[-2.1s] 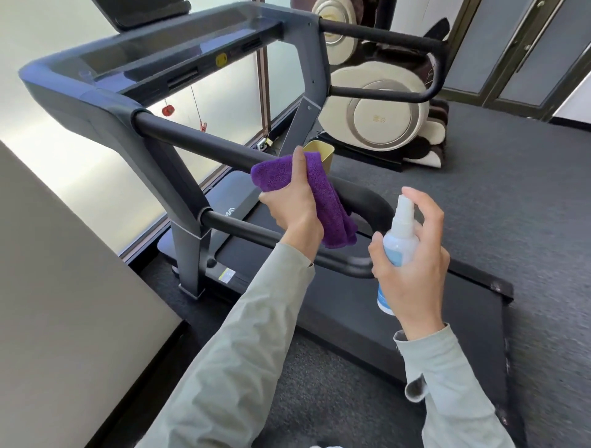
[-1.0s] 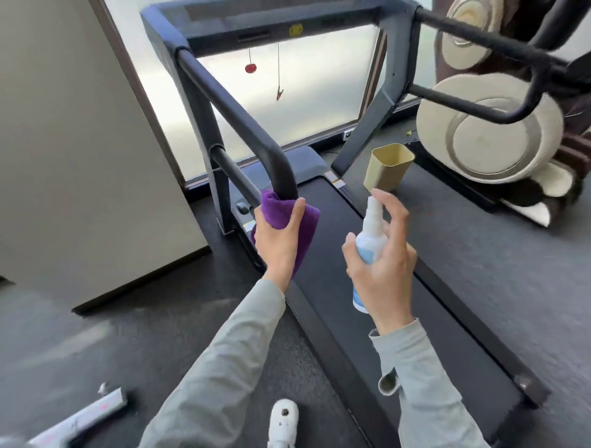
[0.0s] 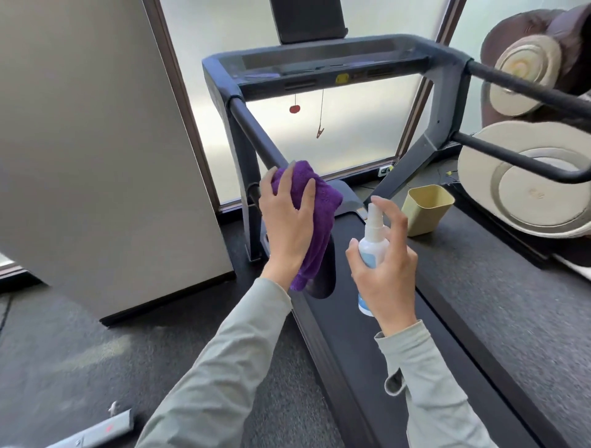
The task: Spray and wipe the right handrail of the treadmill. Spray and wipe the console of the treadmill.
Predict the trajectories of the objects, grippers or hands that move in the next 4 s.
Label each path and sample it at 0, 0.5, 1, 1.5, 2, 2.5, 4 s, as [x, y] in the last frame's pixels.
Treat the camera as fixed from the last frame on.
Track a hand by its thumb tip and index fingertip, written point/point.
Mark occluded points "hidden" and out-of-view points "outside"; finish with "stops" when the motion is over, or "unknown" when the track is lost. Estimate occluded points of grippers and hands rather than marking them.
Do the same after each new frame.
purple cloth: [309, 212] [289, 174] [264, 153] [257, 144] [242, 120] [247, 113] [231, 82]
white spray bottle with blue label: [372, 256] [350, 180] [344, 114] [318, 75] [278, 54] [258, 56] [255, 39]
left hand: [309, 178]/[294, 161] [292, 142]/[278, 130] [280, 127]/[263, 120] [257, 112]/[236, 120] [240, 89]/[227, 100] [258, 101]/[221, 94] [238, 68]/[212, 63]
right hand: [353, 241]/[373, 203] [333, 171]/[346, 130] [328, 119]/[330, 74] [305, 79]/[296, 43] [266, 59]/[254, 29] [252, 59]/[233, 43] [249, 41]/[237, 23]

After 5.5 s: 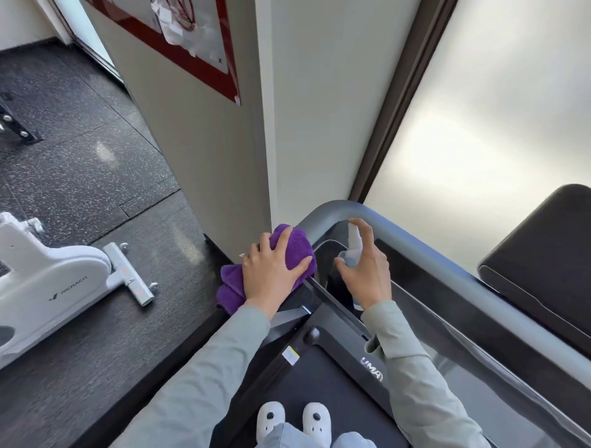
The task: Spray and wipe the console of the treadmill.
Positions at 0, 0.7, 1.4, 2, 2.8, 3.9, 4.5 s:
purple cloth: [268, 268] [277, 260] [279, 258] [277, 262] [341, 229] [287, 260] [279, 266]
white spray bottle with blue label: [355, 260] [367, 260] [380, 263] [402, 264] [430, 269] [397, 284] [338, 244]
small clear plastic cap: [344, 257] [350, 252] [362, 254] [383, 253] [408, 256] [379, 275] [357, 260]
left hand: [307, 255]/[285, 227] [318, 250]/[296, 219] [319, 249]/[300, 218] [311, 259]/[296, 229] [366, 244]/[372, 210] [307, 267]/[299, 237] [291, 257]/[281, 236]
right hand: [341, 257]/[349, 222] [347, 251]/[367, 216] [360, 251]/[381, 217] [381, 251]/[407, 219] [406, 253]/[441, 220] [378, 274]/[401, 239] [339, 245]/[339, 207]

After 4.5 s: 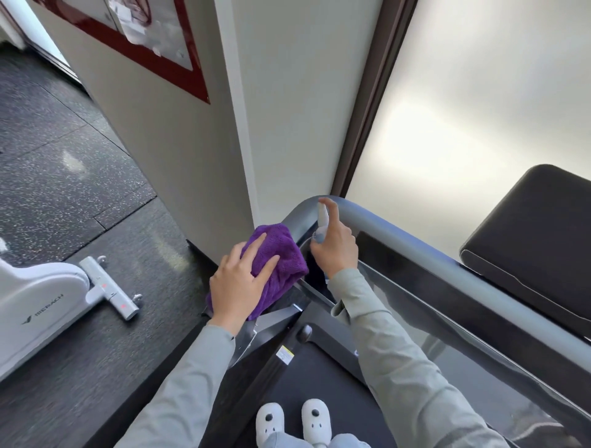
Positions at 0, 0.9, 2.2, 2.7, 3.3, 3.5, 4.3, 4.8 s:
purple cloth: [263, 268] [262, 269] [268, 277] [334, 311] [398, 357] [413, 371] [508, 430] outside
white spray bottle with blue label: [321, 240] [363, 265] [419, 349] [482, 392] outside outside outside outside
small clear plastic cap: [341, 254] [313, 238] stops
left hand: [275, 257]/[263, 237] [281, 262]/[268, 238] [290, 272]/[281, 251] [354, 307]/[346, 282] [422, 358]/[415, 326] [440, 373]/[433, 339] [542, 440]/[533, 399] outside
right hand: [323, 241]/[320, 202] [351, 257]/[367, 215] [416, 346]/[430, 302] [468, 378]/[495, 345] outside/[578, 420] outside outside outside

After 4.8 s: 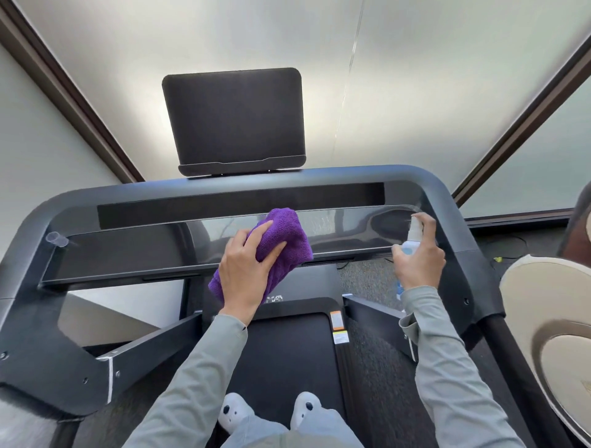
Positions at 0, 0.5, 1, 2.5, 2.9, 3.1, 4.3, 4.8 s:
purple cloth: [265, 251] [233, 256] [113, 247] [108, 246] [113, 243] [113, 237] [116, 245] [152, 239]
white spray bottle with blue label: [410, 254] [347, 237] [212, 226] [188, 223] [184, 223] [181, 217] [207, 218] [215, 213]
left hand: [281, 242]/[269, 223] [247, 243]/[233, 225] [121, 229]/[105, 217] [136, 228]/[114, 209] [137, 225]/[113, 208] [143, 226]/[118, 203] [143, 231]/[120, 207] [176, 229]/[157, 203]
right hand: [402, 247]/[416, 219] [333, 230]/[341, 192] [202, 223]/[196, 180] [180, 222]/[170, 181] [177, 224]/[165, 183] [173, 219]/[161, 177] [195, 214]/[188, 174] [205, 211]/[198, 171]

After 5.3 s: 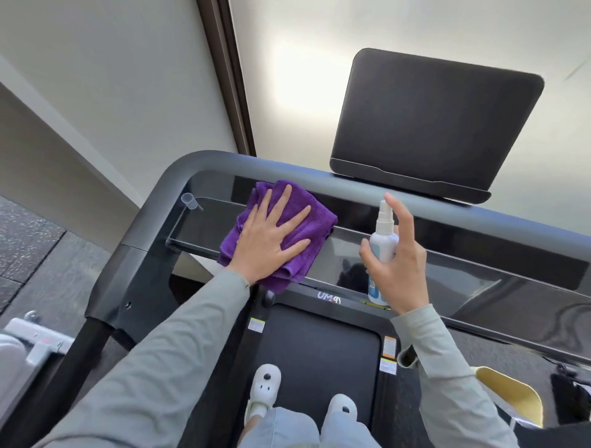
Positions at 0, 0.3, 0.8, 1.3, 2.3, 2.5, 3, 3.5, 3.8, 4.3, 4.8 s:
purple cloth: [279, 235] [238, 224] [266, 228] [365, 251] [375, 252] [344, 254] [450, 256] [441, 269] [537, 283] [462, 272] [569, 288]
white spray bottle with blue label: [382, 251] [371, 240] [386, 250] [473, 280] [528, 306] [540, 309] [590, 340] outside outside outside outside
left hand: [307, 241]/[307, 207] [263, 230]/[267, 198] [298, 220]/[287, 188] [404, 255]/[390, 214] [405, 252]/[390, 214] [376, 252]/[357, 218] [487, 268]/[484, 229] [483, 277]/[475, 240] [587, 316]/[590, 278] [500, 284]/[500, 247] outside
right hand: [365, 242]/[384, 197] [357, 229]/[374, 184] [371, 240]/[389, 197] [450, 267]/[483, 223] [502, 290]/[548, 250] [513, 290]/[563, 251] [564, 319]/outside outside outside outside outside

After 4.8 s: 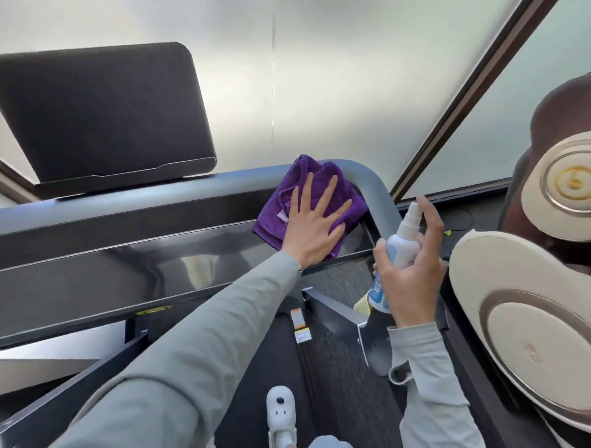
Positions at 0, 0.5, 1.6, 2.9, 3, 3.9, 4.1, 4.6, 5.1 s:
purple cloth: [310, 208] [310, 207] [311, 226] [283, 230] [279, 231] [211, 240] [253, 218] [70, 260] [86, 254]
white spray bottle with blue label: [399, 256] [395, 254] [406, 265] [391, 256] [397, 257] [336, 254] [322, 256] [231, 249] [157, 261]
left hand: [342, 222]/[351, 199] [346, 218]/[347, 189] [341, 240]/[348, 215] [323, 242]/[321, 217] [321, 243]/[318, 217] [256, 245]/[252, 216] [297, 232]/[294, 204] [118, 263]/[116, 228] [128, 263]/[128, 229]
right hand: [381, 241]/[416, 200] [381, 241]/[411, 202] [390, 252]/[426, 211] [374, 243]/[408, 201] [379, 244]/[415, 204] [323, 242]/[346, 198] [307, 246]/[330, 202] [216, 238]/[228, 189] [145, 251]/[148, 201]

